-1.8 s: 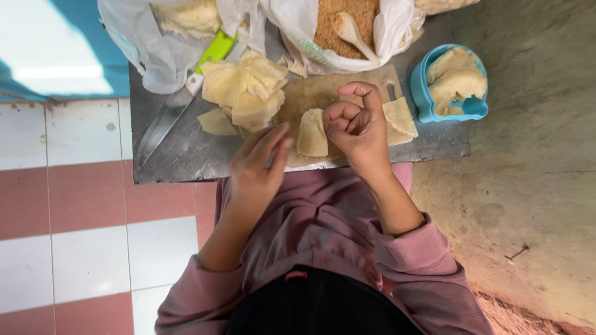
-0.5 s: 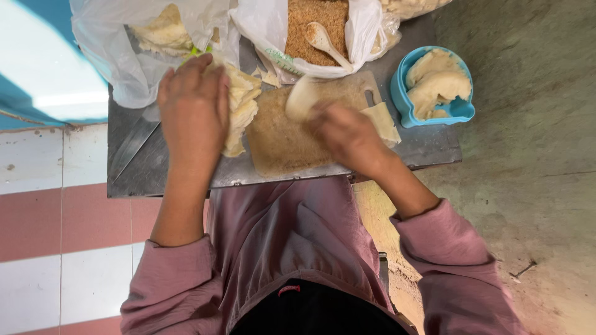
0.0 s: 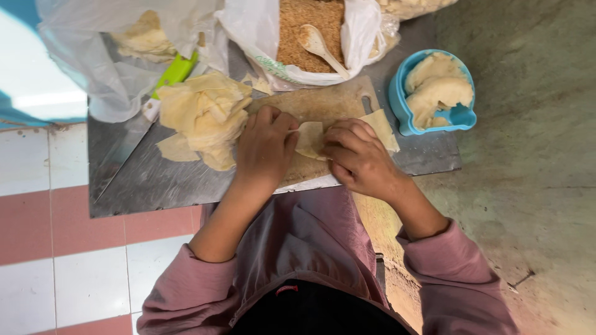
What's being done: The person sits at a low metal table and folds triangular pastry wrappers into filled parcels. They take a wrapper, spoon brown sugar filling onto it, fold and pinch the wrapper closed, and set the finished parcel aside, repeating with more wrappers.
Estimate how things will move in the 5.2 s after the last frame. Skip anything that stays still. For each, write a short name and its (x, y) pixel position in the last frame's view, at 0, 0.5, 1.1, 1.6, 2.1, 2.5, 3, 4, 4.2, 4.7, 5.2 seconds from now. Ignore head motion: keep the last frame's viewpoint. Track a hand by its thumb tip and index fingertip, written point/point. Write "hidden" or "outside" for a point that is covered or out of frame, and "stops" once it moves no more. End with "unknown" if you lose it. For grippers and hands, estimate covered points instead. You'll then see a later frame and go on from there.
white plastic spoon: (319, 47) (319, 47) (319, 47) (319, 47) (319, 47) (319, 47) (320, 51) (331, 50) (329, 52) (333, 53) (323, 150)
triangular pastry wrapper: (310, 140) (289, 122) (312, 151) (315, 151) (301, 149) (305, 151) (304, 151) (302, 150) (303, 149) (324, 140) (298, 158)
left hand: (296, 135)/(292, 124) (288, 135)/(291, 119) (289, 149)/(281, 144) (294, 151)/(287, 144) (291, 148)/(282, 137) (290, 148)/(282, 146) (283, 143)/(279, 144) (282, 143)/(279, 141) (283, 144)/(280, 144) (310, 139)/(311, 138) (280, 162)/(278, 157)
right hand: (333, 160)/(325, 151) (302, 125)/(300, 90) (428, 141)/(421, 126) (427, 143)/(429, 120) (325, 158)/(298, 125) (353, 106)/(353, 87) (339, 77)/(348, 26) (364, 49)/outside (369, 48)/(399, 5) (373, 51)/(404, 11) (364, 148)/(392, 104)

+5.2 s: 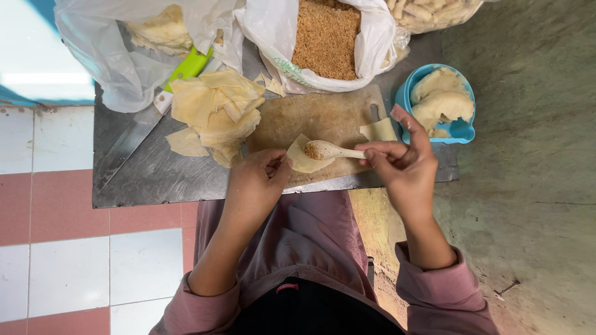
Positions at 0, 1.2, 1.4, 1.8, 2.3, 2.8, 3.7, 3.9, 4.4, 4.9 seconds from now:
white plastic spoon: (331, 151) (356, 56) (338, 62) stops
left hand: (288, 161)/(285, 155) (300, 160)/(294, 150) (300, 162)/(295, 158) (301, 166)/(298, 161) (302, 165)/(295, 154) (301, 167)/(298, 161) (300, 178)/(300, 166) (304, 182)/(302, 165) (299, 158)/(294, 154) (298, 170)/(296, 160)
right hand: (370, 151)/(398, 110) (394, 76)/(434, 40) (355, 115)/(375, 70) (324, 156)/(342, 98) (319, 158)/(331, 106) (320, 170)/(330, 139) (319, 175)/(316, 157) (315, 168)/(315, 160) (319, 162)/(309, 155) (364, 171)/(341, 150)

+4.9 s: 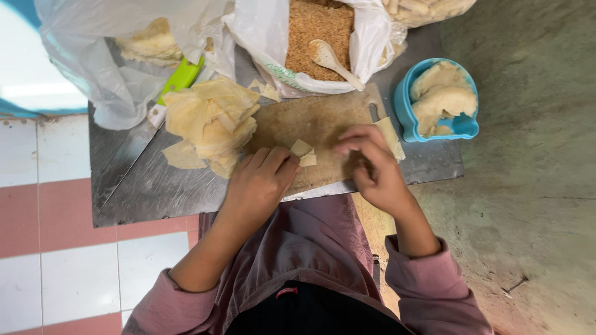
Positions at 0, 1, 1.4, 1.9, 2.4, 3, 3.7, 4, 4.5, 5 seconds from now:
left hand: (296, 173)/(294, 163) (295, 170)/(292, 162) (295, 170)/(292, 162) (294, 170)/(292, 161) (294, 170)/(294, 161) (295, 167)/(292, 159) (292, 168)/(289, 162) (292, 167)/(290, 161) (294, 162)/(292, 156) (295, 158)/(289, 152)
right hand: (364, 170)/(339, 150) (434, 167)/(436, 127) (432, 164)/(437, 132) (420, 179)/(434, 118) (438, 169)/(452, 123) (309, 169)/(306, 159) (439, 128)/(423, 160) (422, 149)/(398, 148) (306, 165)/(306, 155) (306, 158)/(304, 151)

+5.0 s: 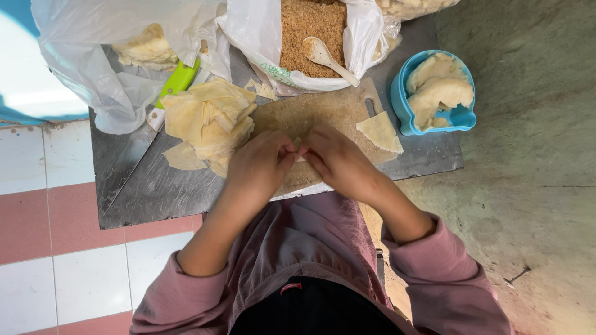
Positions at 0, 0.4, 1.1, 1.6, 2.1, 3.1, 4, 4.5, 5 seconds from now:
triangular pastry wrapper: hidden hidden hidden hidden hidden hidden (294, 126) (320, 135) (302, 142)
triangular pastry wrapper: hidden hidden hidden hidden hidden hidden (273, 132) (256, 134) (238, 136)
left hand: (294, 156)/(287, 150) (294, 162)/(290, 155) (292, 161)/(287, 147) (292, 160)/(294, 145) (283, 159)/(286, 131) (215, 148)/(203, 123) (280, 135)/(270, 110) (285, 148)/(284, 121) (286, 156)/(300, 155)
right hand: (304, 156)/(302, 149) (304, 165)/(301, 154) (303, 161)/(302, 143) (302, 156)/(302, 131) (305, 150)/(307, 112) outside (305, 109)/(305, 64) (342, 138)/(333, 90) (308, 170)/(335, 123)

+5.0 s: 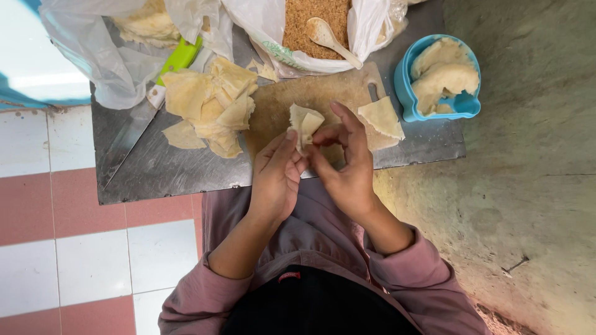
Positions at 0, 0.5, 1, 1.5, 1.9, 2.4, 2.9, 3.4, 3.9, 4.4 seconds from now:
triangular pastry wrapper: (304, 125) (311, 111) (312, 127) (358, 120) (323, 139) (314, 141) (313, 139) (310, 140) (309, 135) (309, 135)
left hand: (287, 139)/(301, 139) (306, 134)/(304, 113) (292, 127)/(286, 118) (349, 124)/(352, 104) (302, 138)/(299, 114) (295, 143)/(287, 115) (298, 142)/(289, 117) (297, 142)/(292, 122) (294, 135)/(290, 119) (283, 134)/(281, 117)
right hand: (309, 154)/(337, 106) (373, 141)/(385, 114) (352, 107)/(348, 78) (427, 133)/(433, 112) (444, 126)/(426, 114) (366, 145)/(336, 128) (346, 136)/(326, 114) (337, 152)/(324, 126) (338, 144)/(323, 122) (425, 137)/(430, 104)

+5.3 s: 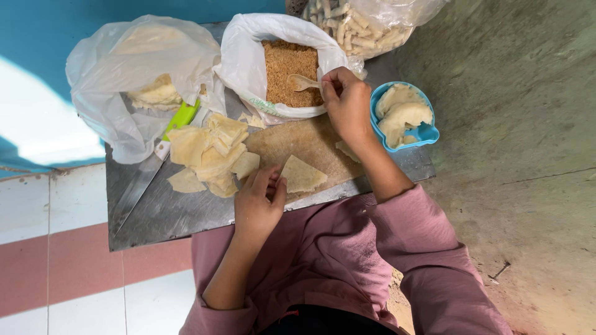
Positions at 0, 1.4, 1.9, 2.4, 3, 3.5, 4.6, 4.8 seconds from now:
white plastic spoon: (306, 83) (328, 121) (313, 180) (316, 134) (307, 92) stops
left hand: (283, 180)/(278, 169) (280, 191)/(274, 171) (283, 190)/(274, 165) (287, 188)/(280, 162) (296, 190)/(290, 178) (297, 190)/(289, 178) (301, 204)/(296, 186) (297, 203)/(294, 186)
right hand: (327, 82)/(326, 83) (372, 122)/(364, 120) (350, 197)/(346, 191) (352, 157)/(348, 149) (320, 188)/(329, 178) (318, 178)/(312, 166) (318, 203)/(307, 188) (307, 194)/(304, 183)

